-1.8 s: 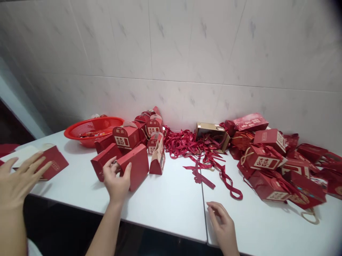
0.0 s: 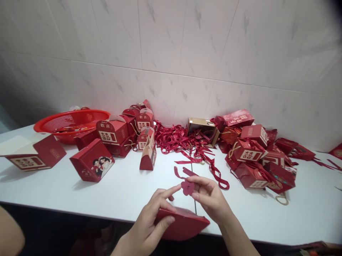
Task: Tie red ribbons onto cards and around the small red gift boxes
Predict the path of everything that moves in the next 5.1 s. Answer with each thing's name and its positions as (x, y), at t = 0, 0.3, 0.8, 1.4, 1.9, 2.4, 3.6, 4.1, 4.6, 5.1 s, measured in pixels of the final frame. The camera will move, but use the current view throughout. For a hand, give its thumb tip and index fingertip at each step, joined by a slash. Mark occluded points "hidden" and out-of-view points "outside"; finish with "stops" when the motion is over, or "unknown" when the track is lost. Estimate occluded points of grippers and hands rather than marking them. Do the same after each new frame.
plain red gift box: (183, 224) (183, 228) (183, 235) (177, 243) (177, 242) (180, 240) (172, 202) (171, 204) (176, 199) (189, 204)
red ribbon strap with flower-shaped end: (185, 183) (186, 186) (187, 197) (181, 216) (177, 218) (181, 218) (183, 220) (174, 197) (192, 194) (191, 203)
left hand: (170, 215)/(175, 216) (171, 217)/(176, 219) (172, 225)/(177, 224) (168, 230)/(174, 228) (167, 236)/(172, 235) (171, 236)/(177, 234) (166, 189)/(166, 189) (165, 191)/(167, 191) (169, 187)/(172, 187) (182, 194)/(186, 192)
right hand: (191, 195)/(188, 180) (188, 198)/(186, 182) (190, 196)/(186, 191) (186, 207)/(176, 201) (184, 206)/(181, 212) (185, 206)/(185, 210) (189, 211)/(188, 209) (176, 193)/(173, 196) (195, 190)/(195, 195) (193, 201)/(191, 205)

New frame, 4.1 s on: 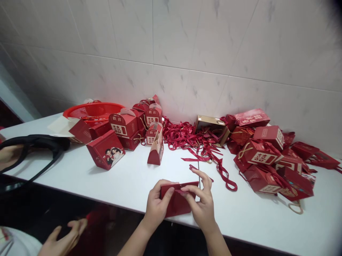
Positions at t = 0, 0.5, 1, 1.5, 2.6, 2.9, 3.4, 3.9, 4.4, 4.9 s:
plain red gift box: (179, 199) (184, 195) (197, 201) (197, 201) (200, 206) (186, 215) (189, 215) (189, 216) (189, 218) (187, 208)
red ribbon strap with flower-shaped end: (182, 193) (201, 192) (198, 201) (198, 199) (182, 201) (171, 197) (178, 218) (176, 220) (175, 227) (174, 231)
left hand: (173, 186)/(174, 186) (177, 183)/(180, 182) (190, 191)/(194, 189) (190, 192)/(194, 189) (172, 203)/(172, 209) (161, 187)/(158, 178) (179, 211)/(189, 210) (180, 217)/(186, 214) (175, 221)/(187, 223) (178, 227)/(185, 214)
right hand: (184, 189)/(181, 191) (203, 188)/(203, 193) (200, 199)/(199, 202) (202, 196)/(199, 198) (207, 196)/(213, 197) (195, 219)/(201, 217) (194, 221)/(198, 222) (195, 219)/(199, 219) (193, 220)/(199, 220) (191, 218)/(196, 223)

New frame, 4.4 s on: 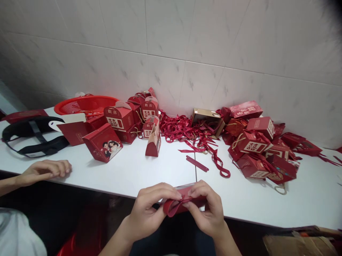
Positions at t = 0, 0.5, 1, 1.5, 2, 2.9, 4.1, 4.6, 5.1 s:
plain red gift box: (184, 198) (183, 190) (181, 190) (178, 189) (181, 198) (290, 120) hidden hidden hidden
cream and red gift box with cartoon couple: (153, 141) (153, 141) (153, 141) (153, 141) (153, 141) (153, 141) (174, 178) (176, 188) (178, 187)
red ribbon strap with flower-shaped end: (172, 207) (171, 210) (169, 206) (170, 197) (172, 193) outside hidden hidden hidden
left hand: (172, 202)/(182, 202) (175, 207)/(181, 195) (175, 202)/(175, 185) (175, 197)/(172, 177) (175, 192)/(174, 178) (169, 170)/(162, 156) (173, 169)/(172, 169) (173, 178)/(176, 176) (174, 176)/(177, 176)
right hand: (188, 200)/(193, 200) (186, 199)/(191, 202) (187, 199)/(189, 205) (186, 199)/(188, 201) (183, 191)/(187, 189) (329, 107)/(337, 109) (192, 167)/(196, 155) (187, 166)/(189, 158) (209, 170)/(206, 165)

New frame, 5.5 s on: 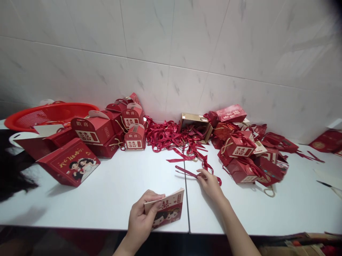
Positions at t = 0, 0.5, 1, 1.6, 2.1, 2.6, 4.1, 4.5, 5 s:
cream and red gift box with cartoon couple: (166, 210) (166, 211) (165, 213) (164, 215) (165, 213) (161, 227) (168, 225) (169, 222) (167, 231)
red ribbon strap with rounded ends: (188, 174) (192, 176) (156, 242) (153, 233) (146, 220) (140, 225) (162, 243) (161, 241) (163, 228)
left hand: (159, 201)/(162, 201) (159, 199)/(161, 200) (160, 202)/(162, 202) (162, 202)/(163, 201) (156, 214)/(144, 197) (139, 213)/(132, 201) (160, 233)/(167, 222) (161, 226)/(167, 227) (159, 217)/(160, 200)
right hand: (199, 176)/(195, 172) (205, 177)/(202, 176) (174, 209)/(170, 213) (170, 202)/(166, 205) (167, 200)/(173, 199) (165, 231)/(172, 227) (169, 226)/(179, 226) (168, 224)/(177, 226) (167, 217)/(175, 216)

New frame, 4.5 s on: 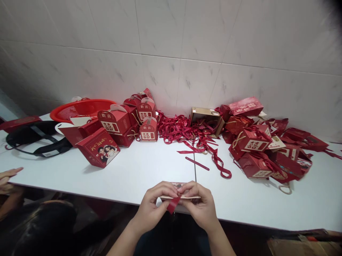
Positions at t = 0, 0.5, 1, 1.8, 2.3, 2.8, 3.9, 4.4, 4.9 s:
cream and red gift box with cartoon couple: (179, 197) (177, 204) (181, 189) (220, 159) (221, 166) (202, 183) (192, 194) (206, 184) (207, 191)
red ribbon strap with rounded ends: (173, 206) (174, 198) (178, 212) (214, 192) (215, 206) (203, 152) (184, 163) (200, 156) (197, 161)
left hand: (173, 200)/(178, 200) (171, 193)/(172, 179) (173, 202)/(179, 208) (169, 182)/(169, 182) (192, 236)/(186, 235) (185, 196)/(192, 191) (184, 179)/(187, 179) (159, 188)/(159, 191) unknown
right hand: (179, 198)/(186, 200) (177, 193)/(184, 194) (197, 194)/(188, 192) (242, 174)/(237, 171) (244, 183)/(240, 183) (214, 178)/(216, 186) (201, 186)/(195, 179) (217, 177)/(215, 180) (221, 181)/(218, 180)

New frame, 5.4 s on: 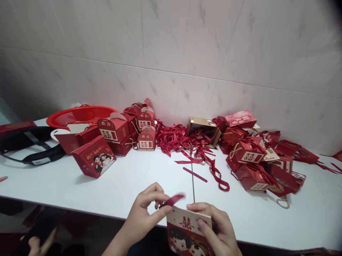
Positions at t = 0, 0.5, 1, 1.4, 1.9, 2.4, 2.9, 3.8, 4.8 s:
cream and red gift box with cartoon couple: (189, 233) (190, 217) (175, 203) (181, 204) (180, 207) (180, 209) (176, 210) (174, 226) (171, 243)
red ribbon strap with rounded ends: (173, 200) (157, 162) stops
red ribbon strap: hidden hidden hidden hidden hidden (192, 148) (179, 165) (175, 191) (172, 198)
left hand: (170, 204)/(172, 206) (171, 207)/(178, 188) (166, 194)/(167, 197) (172, 200)/(174, 200) (173, 199)/(174, 201) (173, 198)/(174, 201) (169, 195)/(170, 199) (170, 209)/(173, 212) (168, 213)/(168, 217)
right hand: (200, 221)/(195, 222) (202, 208)/(198, 211) (186, 191)/(184, 192) (187, 145)/(188, 143) unknown

